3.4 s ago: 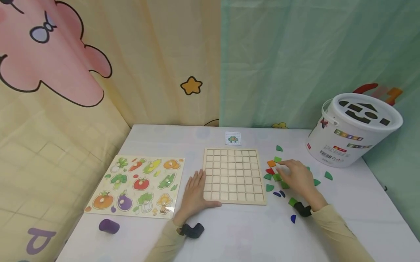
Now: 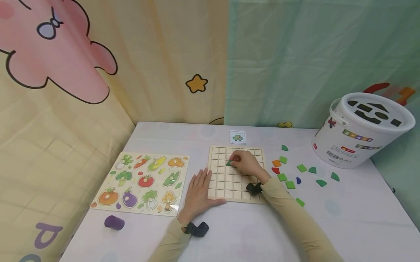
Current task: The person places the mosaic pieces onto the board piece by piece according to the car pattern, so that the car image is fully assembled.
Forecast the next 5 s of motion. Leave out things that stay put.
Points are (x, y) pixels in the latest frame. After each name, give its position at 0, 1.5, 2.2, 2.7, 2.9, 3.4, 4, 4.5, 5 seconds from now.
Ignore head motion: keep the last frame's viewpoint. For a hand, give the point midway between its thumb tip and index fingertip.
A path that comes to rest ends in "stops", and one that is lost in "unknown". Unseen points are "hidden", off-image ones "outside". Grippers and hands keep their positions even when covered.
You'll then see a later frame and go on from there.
light green square tile: (283, 159) (283, 159) (283, 159) (283, 159) (283, 160) (283, 160) (283, 159) (280, 156) (256, 160)
right hand: (229, 163) (233, 167) (277, 161) (286, 161) (285, 161) (285, 161) (285, 161) (280, 157) (256, 161)

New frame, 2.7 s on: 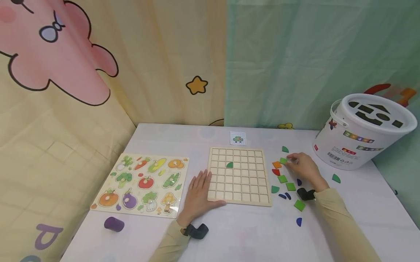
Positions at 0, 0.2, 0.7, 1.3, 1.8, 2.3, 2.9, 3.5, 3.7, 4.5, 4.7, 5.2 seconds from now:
light green square tile: (283, 161) (283, 161) (283, 161) (284, 161) (280, 157) (255, 161) (238, 165) stops
right hand: (286, 162) (286, 162) (285, 163) (286, 163) (281, 158) (256, 163) (238, 165) (237, 164) (238, 164) (239, 166) (239, 168) (254, 169)

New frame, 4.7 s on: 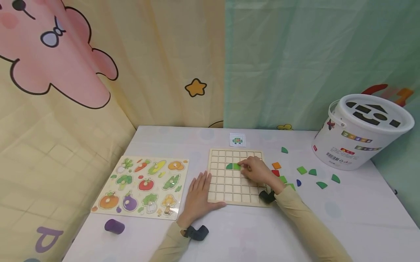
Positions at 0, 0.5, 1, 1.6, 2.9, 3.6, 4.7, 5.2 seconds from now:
dark green quarter-circle tile: (284, 150) (284, 150) (284, 150) (283, 148) (275, 152) (247, 165) (244, 167) (243, 167)
right hand: (239, 169) (254, 170) (284, 154) (285, 150) (275, 154) (247, 167) stops

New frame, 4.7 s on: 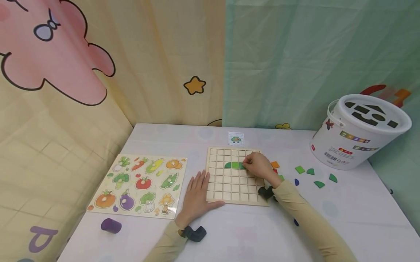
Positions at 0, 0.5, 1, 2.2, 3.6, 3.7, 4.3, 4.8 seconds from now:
dark green quarter-circle tile: (310, 172) (310, 172) (310, 172) (310, 172) (309, 172) (309, 173) (307, 172) (269, 172)
right hand: (241, 166) (243, 166) (249, 171) (283, 180) (311, 176) (312, 177) (307, 176) (269, 175)

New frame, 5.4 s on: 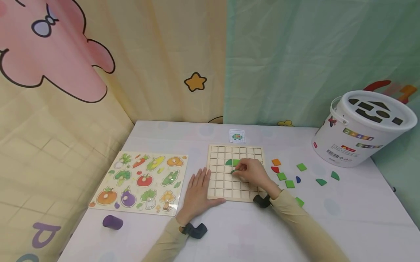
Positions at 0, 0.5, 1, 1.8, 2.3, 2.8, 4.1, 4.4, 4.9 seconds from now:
dark green quarter-circle tile: (234, 172) (221, 169) stops
light green square tile: (301, 167) (301, 167) (301, 167) (301, 167) (301, 167) (301, 167) (302, 168) (298, 168) (288, 165)
right hand: (234, 174) (220, 169) (220, 168) (220, 169) (224, 168) (263, 162) (301, 170) (298, 171) (288, 166)

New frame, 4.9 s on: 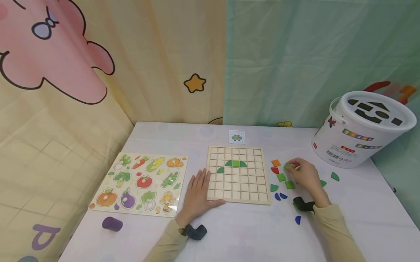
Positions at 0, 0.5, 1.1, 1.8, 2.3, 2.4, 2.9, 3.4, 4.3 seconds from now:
light green square tile: (288, 166) (250, 170) (228, 170) stops
right hand: (288, 167) (251, 171) (229, 170) (229, 169) (228, 170) (228, 170) (233, 172) (266, 161) (278, 166)

